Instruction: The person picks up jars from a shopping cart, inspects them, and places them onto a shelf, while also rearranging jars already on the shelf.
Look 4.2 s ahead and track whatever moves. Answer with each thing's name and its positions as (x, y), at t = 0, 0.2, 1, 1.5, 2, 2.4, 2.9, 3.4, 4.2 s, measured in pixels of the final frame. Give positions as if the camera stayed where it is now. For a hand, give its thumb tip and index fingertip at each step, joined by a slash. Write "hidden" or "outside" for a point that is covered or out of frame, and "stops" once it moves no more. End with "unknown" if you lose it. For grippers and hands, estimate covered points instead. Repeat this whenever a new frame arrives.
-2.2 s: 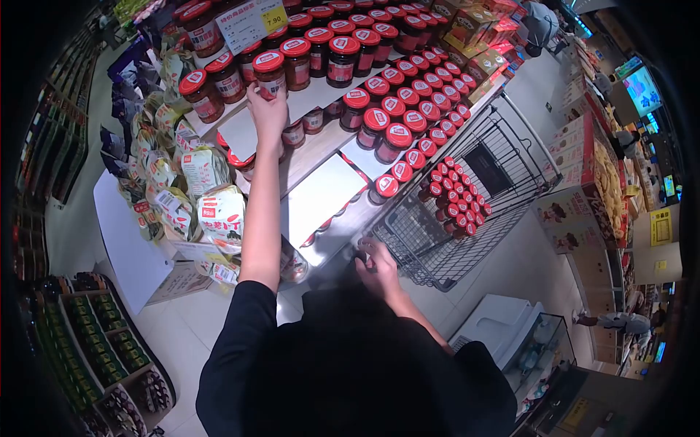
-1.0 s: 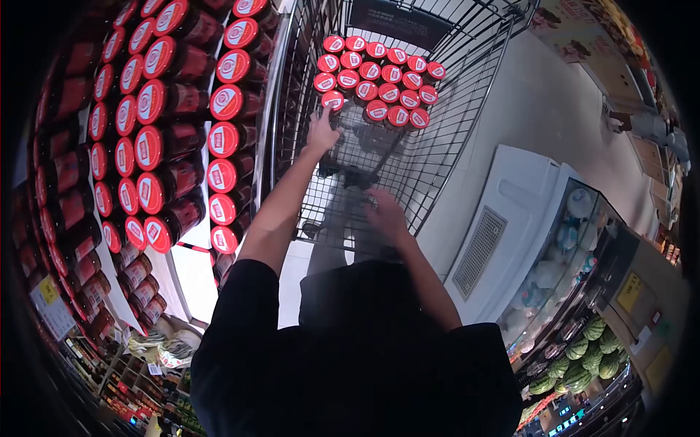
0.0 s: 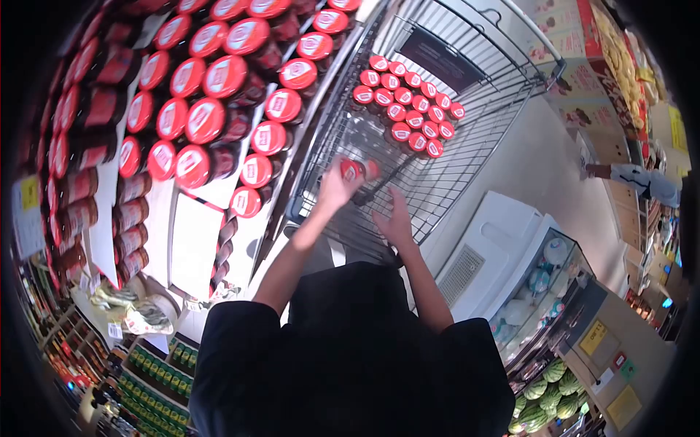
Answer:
red-lidded sauce jar: (358, 172) (349, 205) (175, 309) (79, 267) (71, 248) stops
left hand: (362, 177)/(346, 159) (340, 215)/(325, 190) (183, 345)/(141, 327) (81, 280)/(67, 296) (74, 257)/(62, 275) (91, 277)/(75, 295) (283, 248)/(278, 230) (365, 181)/(369, 157) (404, 146)/(404, 127)
right hand: (374, 212)/(388, 188) (351, 222)/(370, 187) (185, 348)/(169, 329) (140, 307)/(128, 285) (173, 277)/(166, 260) (183, 288)/(174, 271) (289, 266)/(289, 254) (404, 200)/(413, 187) (403, 186)/(410, 175)

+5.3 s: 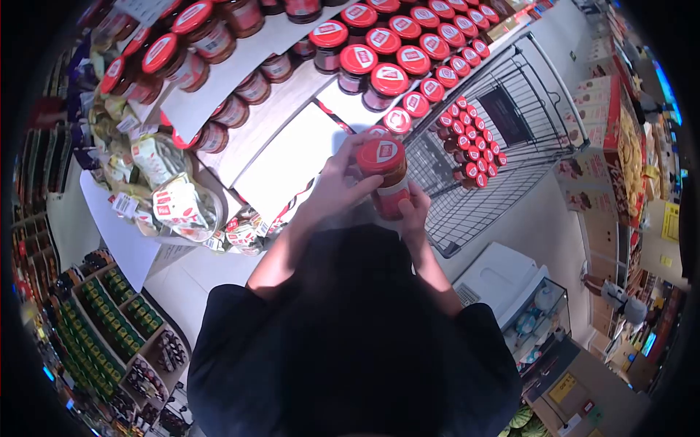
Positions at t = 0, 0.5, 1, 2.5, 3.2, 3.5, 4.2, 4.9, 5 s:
red-lidded sauce jar: (386, 175) (226, 158) (144, 110) (149, 99) stops
left hand: (381, 182)/(375, 141) (216, 181)/(179, 147) (140, 117)/(108, 103) (129, 128)/(103, 119) (308, 184)/(306, 169) (392, 195)/(396, 184) (462, 183)/(463, 168) (474, 177)/(479, 163) (473, 173)/(475, 158)
right hand: (394, 198)/(394, 176) (244, 182)/(238, 154) (167, 136)/(169, 96) (283, 208)/(280, 186) (338, 197)/(345, 177) (393, 201)/(403, 187) (458, 207)/(463, 203) stops

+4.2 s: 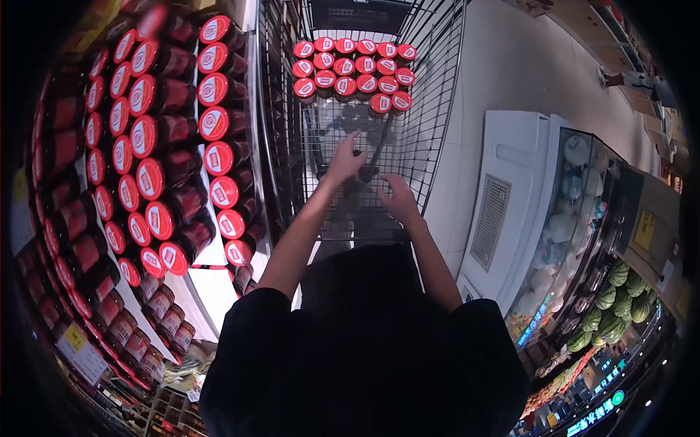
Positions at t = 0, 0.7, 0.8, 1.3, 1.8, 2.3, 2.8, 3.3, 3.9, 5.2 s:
red-lidded sauce jar: (380, 105) (379, 105) (371, 107) (348, 169) (280, 292) (213, 347) (146, 350) (113, 323) stops
left hand: (366, 154)/(357, 132) (386, 112)/(379, 91) (380, 111)/(369, 92) (338, 167)/(328, 147) (266, 327)/(235, 305) (220, 375)/(194, 371) (146, 376)/(143, 379) (116, 339)/(112, 353) (117, 330)/(109, 345) (132, 338)/(120, 345)
right hand: (379, 190)/(383, 177) (382, 180)/(385, 169) (382, 180)/(385, 168) (356, 188)/(371, 149) (293, 309)/(288, 280) (238, 358)/(211, 333) (169, 354)/(140, 346) (133, 322)/(105, 316) (172, 344)/(154, 339) (263, 332)/(252, 326)

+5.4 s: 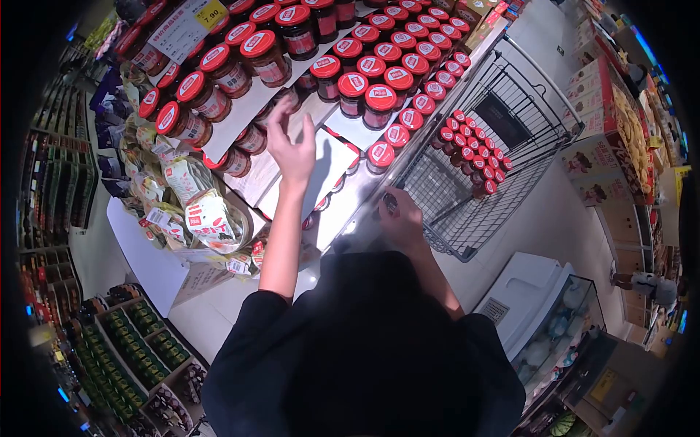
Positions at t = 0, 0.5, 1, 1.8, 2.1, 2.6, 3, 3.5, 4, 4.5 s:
red-lidded sauce jar: (488, 188) (488, 188) (488, 188) (485, 193) (480, 189) (456, 173) (395, 142) (256, 96) (237, 86) (240, 82)
left hand: (309, 115)/(288, 103) (427, 195)/(429, 187) (470, 198)/(471, 186) (491, 197)/(495, 183) (488, 191)/(488, 177) (468, 171)/(466, 139) (409, 154)/(378, 110) (263, 98)/(227, 83) (245, 89)/(211, 75) (253, 91)/(222, 85)
right hand: (381, 202)/(387, 189) (433, 204)/(439, 197) (480, 206)/(488, 201) (483, 203)/(488, 202) (487, 197)/(502, 190) (455, 186)/(459, 169) (382, 157)/(401, 133) (263, 119)/(265, 79) (250, 109)/(257, 74) (257, 111)/(265, 79)

